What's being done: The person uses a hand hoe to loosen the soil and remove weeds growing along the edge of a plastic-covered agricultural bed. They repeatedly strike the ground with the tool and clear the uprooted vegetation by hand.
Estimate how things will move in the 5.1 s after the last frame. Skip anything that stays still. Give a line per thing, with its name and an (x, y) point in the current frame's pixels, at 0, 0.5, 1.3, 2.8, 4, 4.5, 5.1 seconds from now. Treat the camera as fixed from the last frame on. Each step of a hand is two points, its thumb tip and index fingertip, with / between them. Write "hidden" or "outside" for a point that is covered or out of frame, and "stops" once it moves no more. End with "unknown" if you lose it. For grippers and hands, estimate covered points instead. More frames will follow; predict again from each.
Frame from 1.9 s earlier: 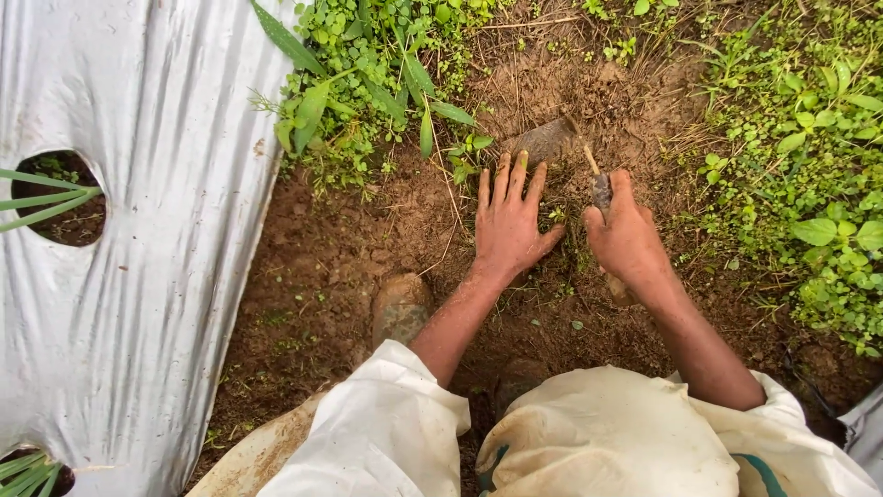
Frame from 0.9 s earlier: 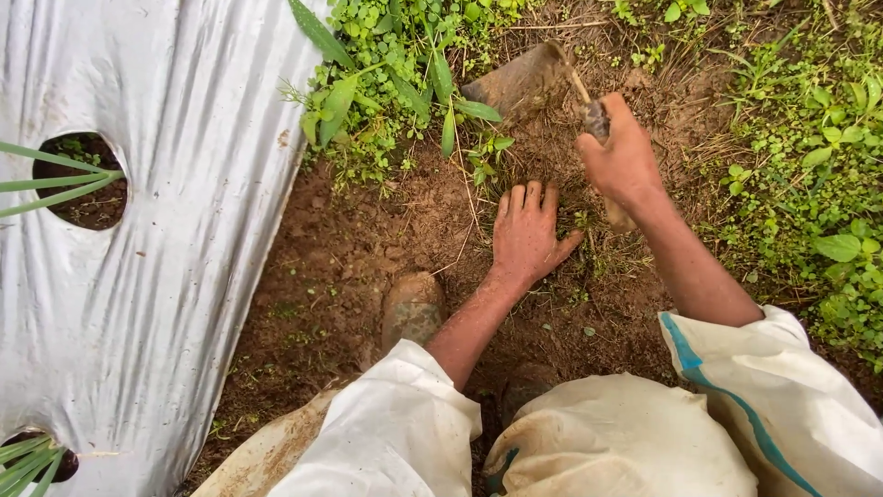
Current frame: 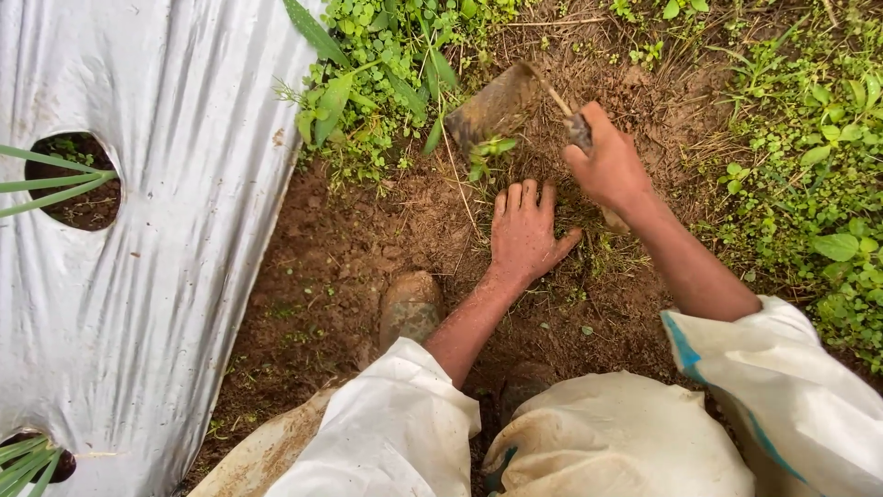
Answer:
hand hoe with wooden handle: (549, 92) (553, 102) (580, 128) (593, 130) (811, 222) (781, 202) (737, 192)
clump of uprooted weeds and grass: (577, 237) (577, 237) (577, 237) (577, 237) (629, 252) (612, 258) (555, 237)
small round-leaved weed sprig: (487, 153) (495, 153) (540, 175) hidden hidden hidden hidden
left hand: (576, 232)/(548, 185) (572, 233)/(546, 187) (572, 233)/(554, 185) (571, 235)/(556, 190) (634, 291)/(624, 198) (575, 293)/(606, 241) (487, 251)/(506, 210)
right hand: (576, 157)/(573, 135) (579, 170)/(574, 146) (602, 196)/(606, 165) (606, 193)/(615, 169) (773, 291)/(798, 277) (762, 276)/(776, 260) (741, 267)/(749, 243)

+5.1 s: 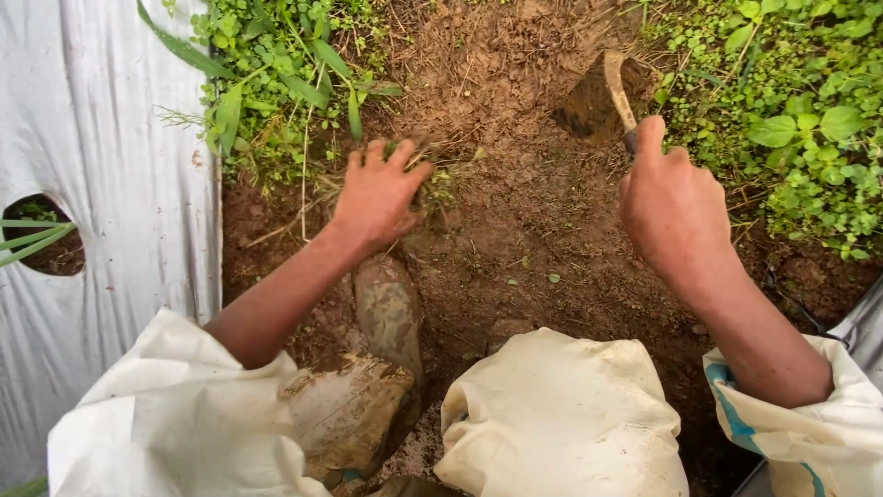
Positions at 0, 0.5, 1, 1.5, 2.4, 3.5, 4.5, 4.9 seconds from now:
hand hoe with wooden handle: (620, 99) (618, 96) (615, 94) (615, 93) (619, 93) (604, 72) (532, 82) outside
clump of uprooted weeds and grass: (400, 186) (399, 210) stops
left hand: (416, 219)/(427, 175) (465, 168)/(469, 130) (461, 140)/(474, 127) (466, 139)/(480, 134) (393, 169)/(404, 166) (392, 207)/(387, 181) (394, 202)/(387, 180) (414, 179)/(413, 132)
right hand: (642, 177)/(645, 149) (641, 173)/(643, 155) (643, 166)/(638, 156) (648, 165)/(641, 152) (655, 161)/(647, 153) (646, 132)/(639, 120) (564, 98)/(565, 84) (535, 7)/(552, 2)

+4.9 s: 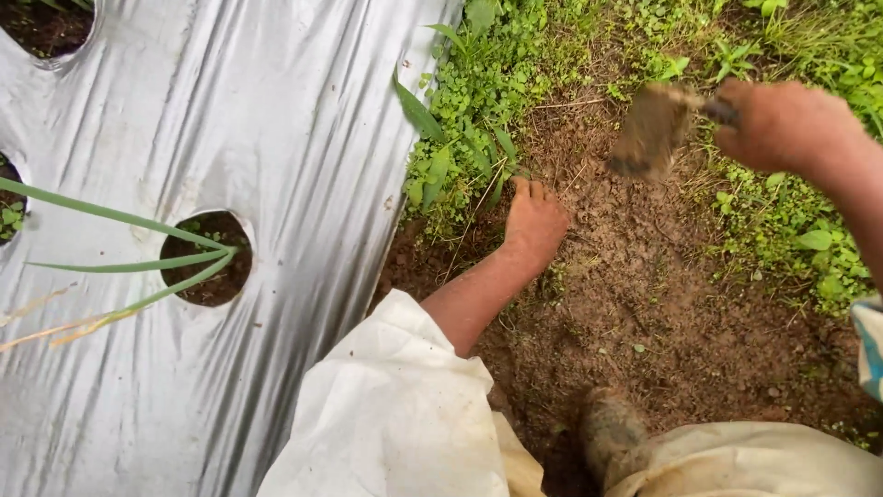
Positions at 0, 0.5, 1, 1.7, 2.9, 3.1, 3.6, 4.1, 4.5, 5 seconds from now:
hand hoe with wooden handle: (684, 105) (667, 114) (646, 98) (568, 139) (619, 107) (587, 147) (592, 183) (587, 183) (552, 147) (579, 133)
seedling with two long leaves: (508, 177) (508, 177) (508, 177) (508, 177) (508, 177) (508, 177) (535, 202) (534, 177) (477, 145) (488, 154)
left hand: (547, 247)/(547, 209) (563, 263)/(561, 237) (548, 282)/(537, 239) (551, 274)/(537, 239) (550, 273)/(535, 243) (549, 273)/(536, 241) (554, 269)/(542, 230) (553, 267)/(525, 233) stops
right hand: (726, 136)/(727, 134) (671, 170)/(670, 154) (608, 146)/(616, 138) (567, 192)/(567, 182) (603, 163)/(602, 146) (591, 197)/(585, 187) (602, 230)/(596, 217) (607, 230)/(601, 217) (575, 196)/(575, 183) (591, 191)/(590, 178)

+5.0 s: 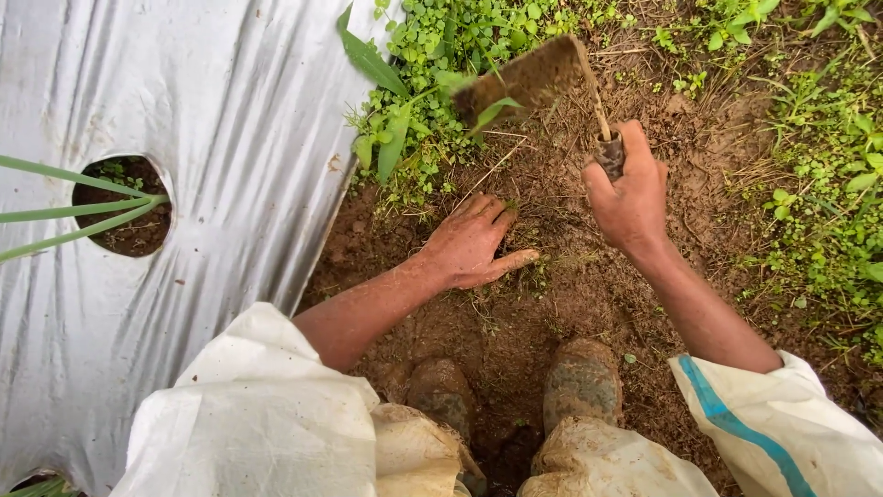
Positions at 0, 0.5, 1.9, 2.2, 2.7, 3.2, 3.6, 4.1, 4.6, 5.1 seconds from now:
hand hoe with wooden handle: (595, 94) (610, 95) (594, 157) (640, 101) (603, 145) (573, 183) (633, 126) (597, 124) stops
clump of uprooted weeds and grass: (516, 244) (516, 244) (516, 244) (516, 244) (516, 244) (516, 244) (497, 247) (483, 256) stops
seedling with two long leaves: (476, 110) (504, 114) (504, 159) (529, 84) (502, 155) (493, 179) (552, 141) stops
left hand: (531, 260)/(512, 214) (528, 258)/(511, 214) (530, 264)/(514, 218) (527, 260)/(511, 219) (528, 263)/(511, 220) (527, 268)/(513, 224) (530, 264)/(521, 209) (454, 165)/(466, 159) (447, 174)/(464, 170) (513, 148)/(520, 147)
right hand: (599, 171)/(599, 154) (618, 162)/(616, 144) (589, 218)/(587, 203) (606, 176)/(610, 152) (604, 205)/(600, 189) (585, 233)/(578, 221) (634, 197)/(643, 180) (615, 198)/(619, 177) (607, 201)/(616, 176) (606, 201)/(614, 176)

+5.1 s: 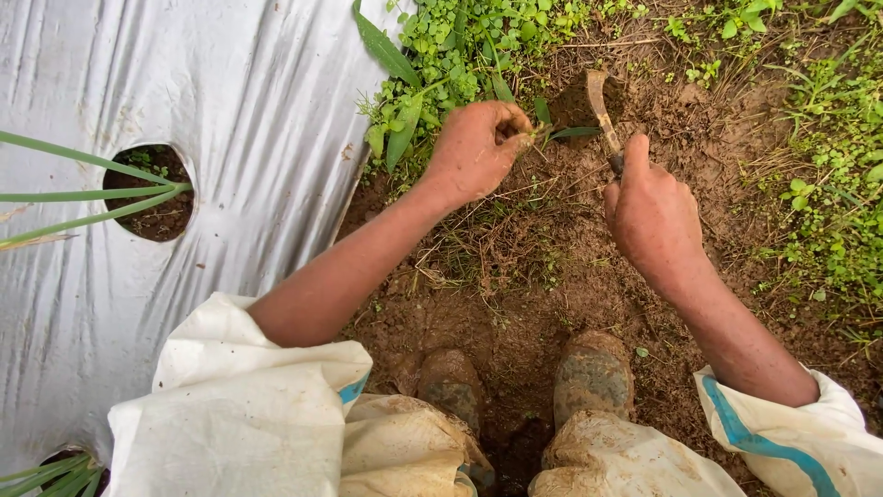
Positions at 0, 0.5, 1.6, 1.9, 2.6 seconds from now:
hand hoe with wooden handle: (603, 116) (604, 116) (624, 113) (649, 114) (547, 99)
seedling with two long leaves: (555, 126) (555, 126) (555, 126) (555, 126) (452, 91)
weed with long broad leaves: (410, 99) (410, 99) (410, 99) (386, 128) (378, 123)
left hand: (522, 138)/(529, 137) (484, 183)/(492, 170) (482, 142)/(479, 82) (432, 155)/(425, 98) (441, 143)/(420, 122)
right hand: (615, 190)/(624, 165) (619, 189)/(627, 164) (636, 181)/(648, 167) (650, 185)/(654, 168) (539, 165)/(540, 155)

